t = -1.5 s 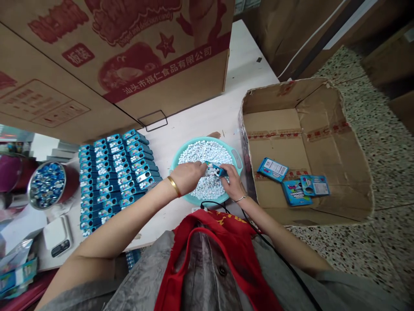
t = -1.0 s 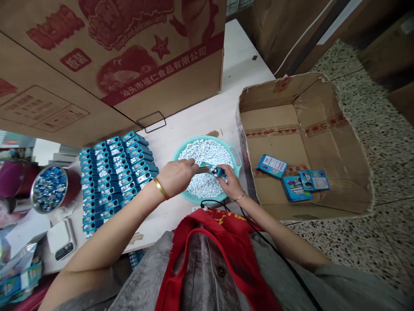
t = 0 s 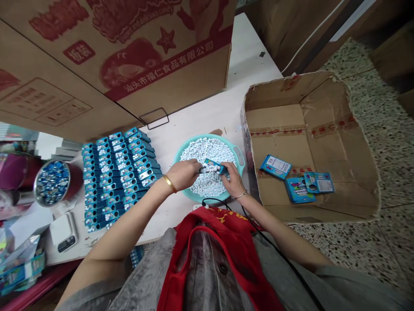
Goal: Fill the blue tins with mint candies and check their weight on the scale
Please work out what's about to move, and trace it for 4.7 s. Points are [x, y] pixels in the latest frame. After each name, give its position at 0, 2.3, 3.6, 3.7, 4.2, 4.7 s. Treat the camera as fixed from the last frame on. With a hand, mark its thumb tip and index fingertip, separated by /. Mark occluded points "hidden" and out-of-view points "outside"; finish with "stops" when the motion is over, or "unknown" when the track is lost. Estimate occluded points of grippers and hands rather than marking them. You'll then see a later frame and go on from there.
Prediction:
small metal scoop: [206, 169] hidden [189, 151] [189, 151] [203, 169] [206, 167]
blue candy tin: [216, 167] [151, 180] stops
blue candy tin: [276, 167] [234, 199] [218, 170] [219, 171] [226, 169] [218, 167]
left hand: [199, 174]/[201, 172] [216, 168]/[219, 163] [182, 158]/[186, 157] [184, 160]/[188, 158] [204, 174]/[207, 168] [194, 172]/[200, 167]
right hand: [222, 174]/[219, 166] [250, 186]/[223, 180] [211, 179]/[222, 159] [211, 180]/[223, 160] [226, 176]/[233, 164] [221, 173]/[220, 165]

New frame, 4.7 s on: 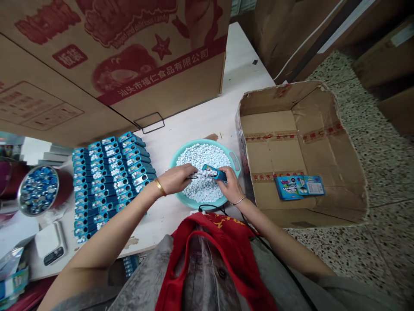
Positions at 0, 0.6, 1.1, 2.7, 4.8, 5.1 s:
small metal scoop: [203, 175] [192, 164] [204, 176] [207, 181] [151, 201] [151, 193]
blue candy tin: [215, 174] [222, 171] hidden [230, 163] [154, 204] [150, 197]
blue candy tin: [310, 185] [310, 185] [310, 185] [310, 185] [303, 161] [243, 178]
left hand: [191, 179]/[197, 174] [184, 168]/[189, 166] [202, 184]/[207, 179] [202, 189]/[208, 182] [148, 212]/[147, 208] [152, 204]/[149, 196]

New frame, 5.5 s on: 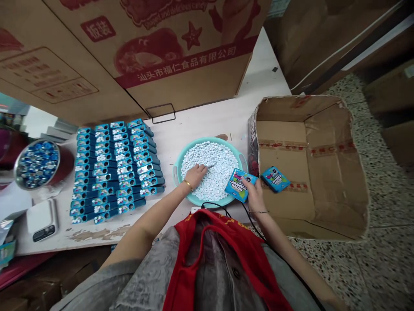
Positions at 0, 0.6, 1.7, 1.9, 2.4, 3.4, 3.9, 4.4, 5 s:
small metal scoop: [210, 167] [208, 174] [203, 154] [209, 165] [212, 174] [211, 164] [214, 179] [219, 163] [211, 166]
blue candy tin: [241, 185] [241, 175] [231, 168] [236, 166] [236, 164] [233, 165] [237, 164] [220, 170] [232, 164]
left hand: [203, 173]/[208, 170] [199, 178]/[206, 172] [194, 159]/[198, 158] [202, 171]/[208, 169] [202, 177]/[208, 173] [204, 171]/[210, 169] [205, 182]/[210, 177] [212, 169]/[218, 168] [203, 171]/[207, 171]
right hand: [243, 179]/[245, 176] [237, 181]/[244, 172] [230, 174]/[233, 164] [234, 172]/[239, 163] [236, 171]/[240, 162] [234, 171]/[237, 162] [236, 169]/[241, 160] [226, 177]/[222, 166] [233, 168]/[236, 160]

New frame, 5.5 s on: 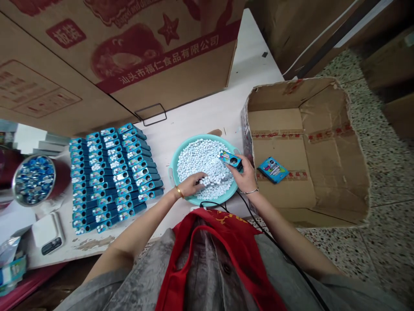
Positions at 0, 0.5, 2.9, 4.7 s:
small metal scoop: [210, 179] [211, 167] hidden hidden
blue candy tin: [230, 160] [215, 169] [148, 204] [148, 204]
blue candy tin: [273, 170] [273, 170] hidden [231, 167]
left hand: [205, 186]/[208, 179] [201, 172]/[206, 169] [208, 186]/[211, 178] [204, 192]/[211, 185]
right hand: [229, 166]/[233, 156] [221, 175]/[216, 165] unknown

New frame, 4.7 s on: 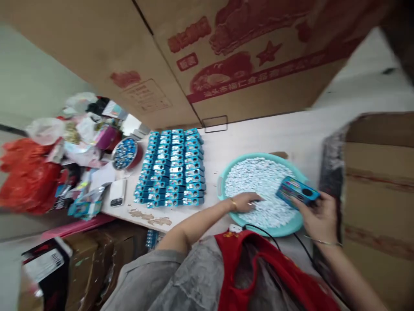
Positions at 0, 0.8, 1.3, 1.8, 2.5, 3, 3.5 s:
small metal scoop: hidden hidden hidden [268, 195] [275, 173] [263, 187] [267, 190]
blue candy tin: [298, 194] [278, 188] [300, 181] [299, 182] [284, 187] [298, 181] [296, 180]
left hand: [254, 208]/[263, 203] [272, 189]/[270, 191] [255, 188]/[261, 187] [258, 198]/[263, 192] [258, 176]/[262, 176] [255, 195]/[264, 192] [255, 194]/[261, 187]
right hand: [291, 199]/[309, 189] [284, 198]/[282, 186] [299, 191]/[310, 183] [298, 192]/[308, 182] [289, 196]/[289, 184] [296, 190]/[307, 181] [295, 190]/[305, 180]

